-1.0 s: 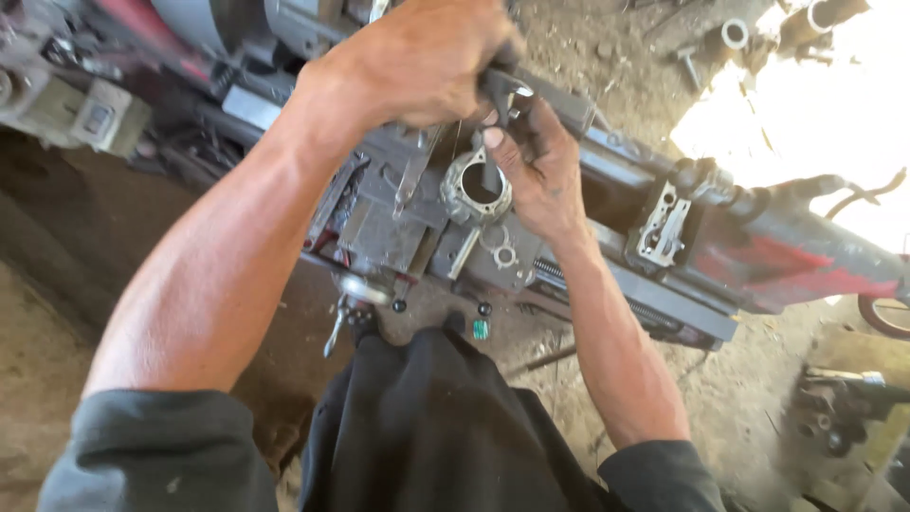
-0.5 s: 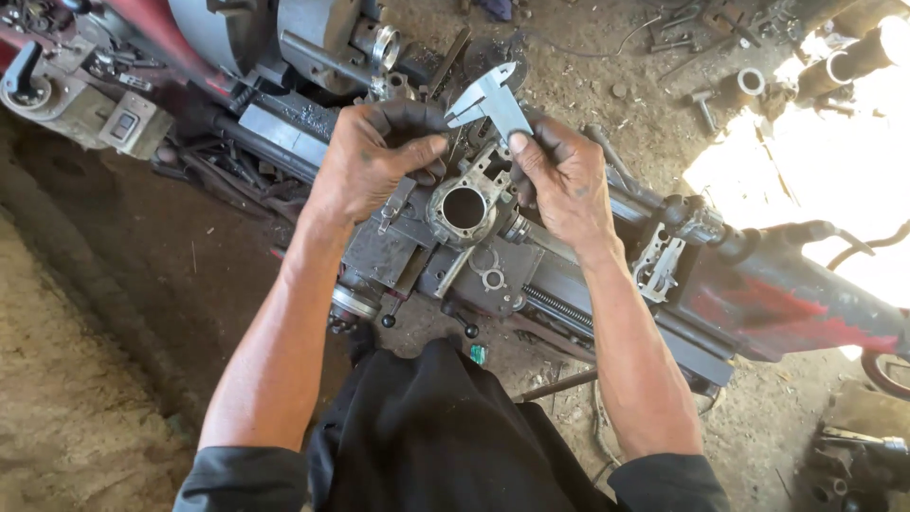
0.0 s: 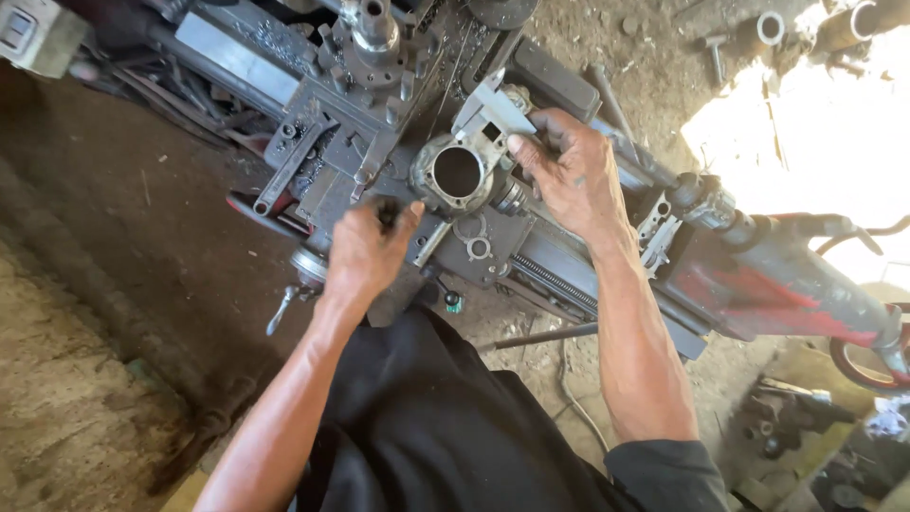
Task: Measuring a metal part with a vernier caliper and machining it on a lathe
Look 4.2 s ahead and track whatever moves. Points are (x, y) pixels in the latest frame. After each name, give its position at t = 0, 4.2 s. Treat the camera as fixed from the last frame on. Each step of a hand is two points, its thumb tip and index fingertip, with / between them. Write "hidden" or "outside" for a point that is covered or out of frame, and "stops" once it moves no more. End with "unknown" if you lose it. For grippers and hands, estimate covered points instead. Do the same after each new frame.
steel vernier caliper: (510, 122) (500, 139)
left hand: (427, 205)/(419, 215) (429, 190)/(432, 195)
right hand: (511, 133)/(517, 135) (561, 78)/(560, 74)

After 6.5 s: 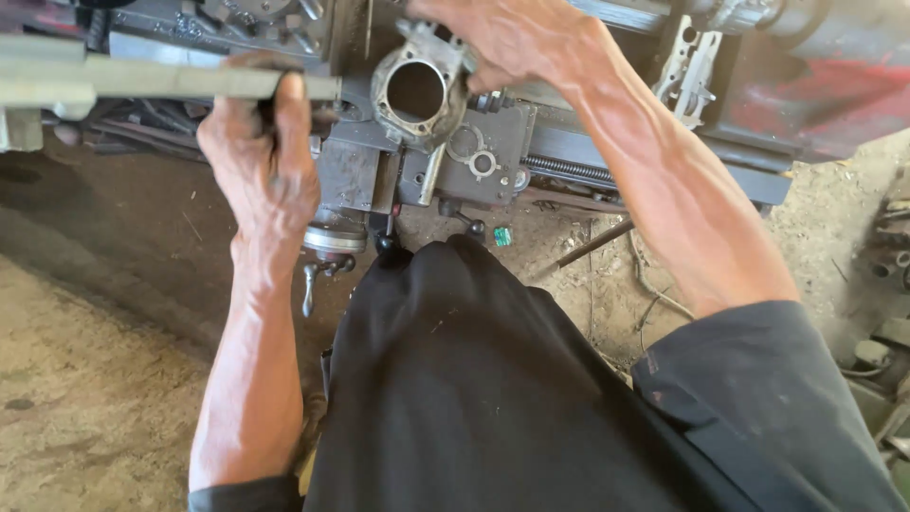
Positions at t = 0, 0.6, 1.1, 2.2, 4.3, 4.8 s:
steel vernier caliper: (149, 80) (142, 274) (227, 199) (250, 185) (276, 185) (275, 184)
aluminium engine cylinder block with round bore: (422, 82) (347, 195) (337, 185) (348, 191) (370, 194) (370, 194)
left hand: (290, 77)/(293, 64) (246, 211)/(248, 206) (298, 175)/(298, 175) (323, 177)/(322, 177) (319, 196)/(335, 179) (323, 187)/(327, 176)
right hand: (485, 97)/(427, 17) (369, 225)/(361, 162) (346, 224)/(361, 154) (372, 212)/(379, 156) unknown

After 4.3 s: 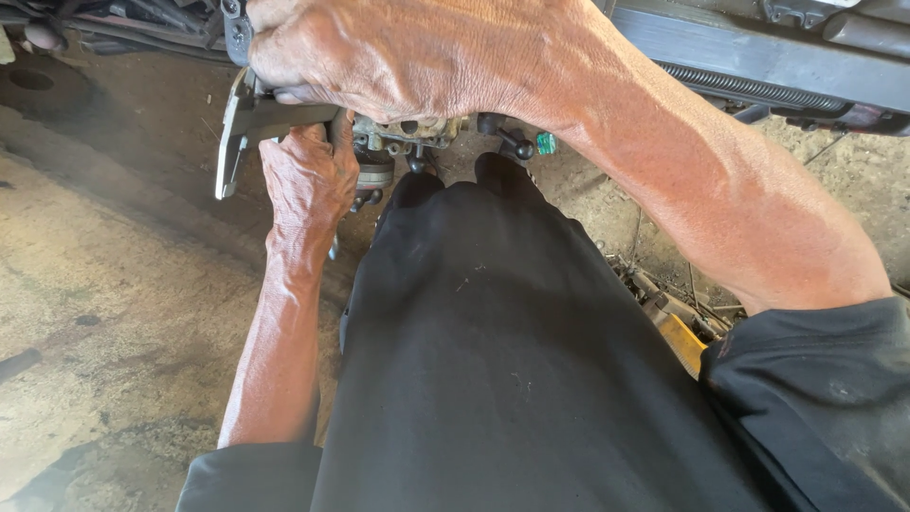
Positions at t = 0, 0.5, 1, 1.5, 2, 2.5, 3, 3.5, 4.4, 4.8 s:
steel vernier caliper: (277, 118) (275, 120) (270, 115) (271, 173) (469, 45) (650, 74) (854, 167) (798, 272) outside outside
aluminium engine cylinder block with round bore: (402, 128) (402, 128) (402, 128) (402, 128) (402, 128) (370, 100) (633, 87) outside outside outside
left hand: (330, 128)/(348, 106) (334, 119)/(337, 105) (331, 113)/(330, 94) (385, 191)/(406, 175) (423, 172)/(411, 192) (386, 156)/(421, 62) (613, 134)/(749, 102) outside (314, 188)/(318, 170) (236, 200)/(208, 175)

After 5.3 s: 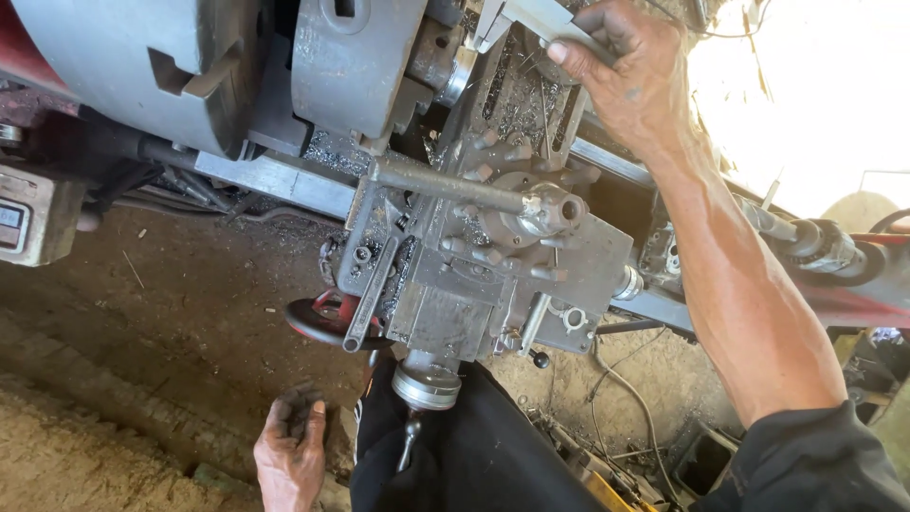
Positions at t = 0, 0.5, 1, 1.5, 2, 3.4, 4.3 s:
steel vernier caliper: (550, 23) (546, 21) (628, 250) (610, 265) (587, 263) stops
flat steel ring wrench: (371, 292) (371, 292) (371, 292) (371, 292) (371, 292) (397, 472) (554, 338)
left hand: (316, 406)/(311, 391) (318, 394)/(314, 382) (372, 375)/(364, 349) (370, 356)/(351, 350) (361, 369)/(350, 362) (398, 504)/(380, 485) (556, 470)/(528, 452)
right hand: (550, 43)/(575, 40) (553, 38)/(574, 45) (626, 259)/(628, 249) (597, 287)/(616, 271) (668, 312)/(673, 288) (596, 400)/(596, 390) (525, 451)/(527, 440)

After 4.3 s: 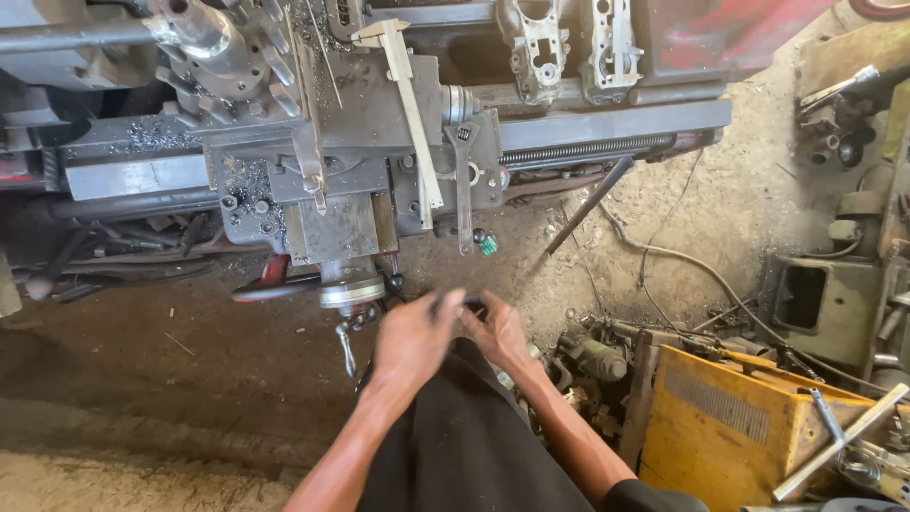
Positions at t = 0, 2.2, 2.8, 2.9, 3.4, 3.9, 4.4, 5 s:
red lathe handwheel with dark rim: (277, 284) (254, 293) (276, 313) (279, 316) (302, 334) (287, 320) (286, 315) (272, 291)
silver feed dial with crank handle: (351, 297) (374, 329) (393, 348) (389, 344) (369, 325) (343, 299) (324, 290) (310, 293)
lathe carriage with tool post: (227, 71) (320, 144) (359, 183) (354, 180) (356, 188) (314, 152) (306, 125) (243, 87)
left hand: (453, 300)/(436, 302) (382, 303)/(388, 283) (259, 296)/(270, 303) (234, 320)/(237, 315) (276, 293)/(280, 304) (258, 311)/(261, 277) (254, 313)/(256, 282) (213, 282)/(237, 278)
right hand: (460, 312)/(465, 305) (393, 349)/(385, 347) (380, 386)/(392, 388) (373, 382)/(393, 377) (356, 331)/(372, 335) (321, 330)/(360, 296) (303, 309)/(338, 303) (289, 319)/(321, 314)

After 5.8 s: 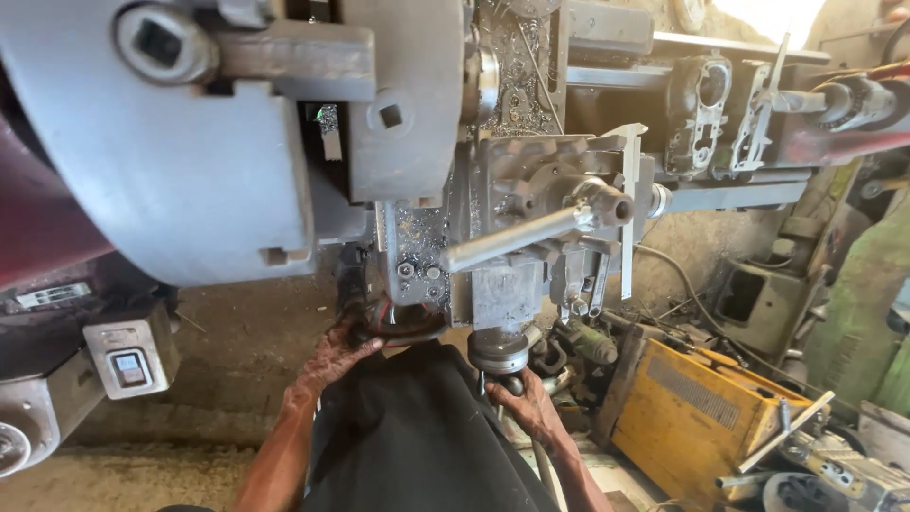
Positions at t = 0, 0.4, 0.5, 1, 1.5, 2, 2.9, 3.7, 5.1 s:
silver feed dial with crank handle: (499, 357) (505, 353) (506, 354) (509, 353) (509, 355) (500, 366) (493, 391) (500, 360) hidden
lathe carriage with tool post: (552, 206) (543, 212) (545, 214) (544, 223) (551, 211) (554, 223) stops
left hand: (381, 343)/(373, 317) (385, 341)/(381, 303) (382, 341)/(380, 297) (394, 329)/(380, 287) (393, 336)/(377, 300) (123, 434)/(85, 440) outside outside outside
right hand: (490, 384)/(491, 364) (493, 381)/(499, 364) (495, 379)/(500, 360) (497, 378)/(501, 367) (497, 379)/(501, 368) (492, 389)/(493, 370) (491, 459)/(528, 440) (533, 366)/(486, 370) (373, 442)/(376, 386)

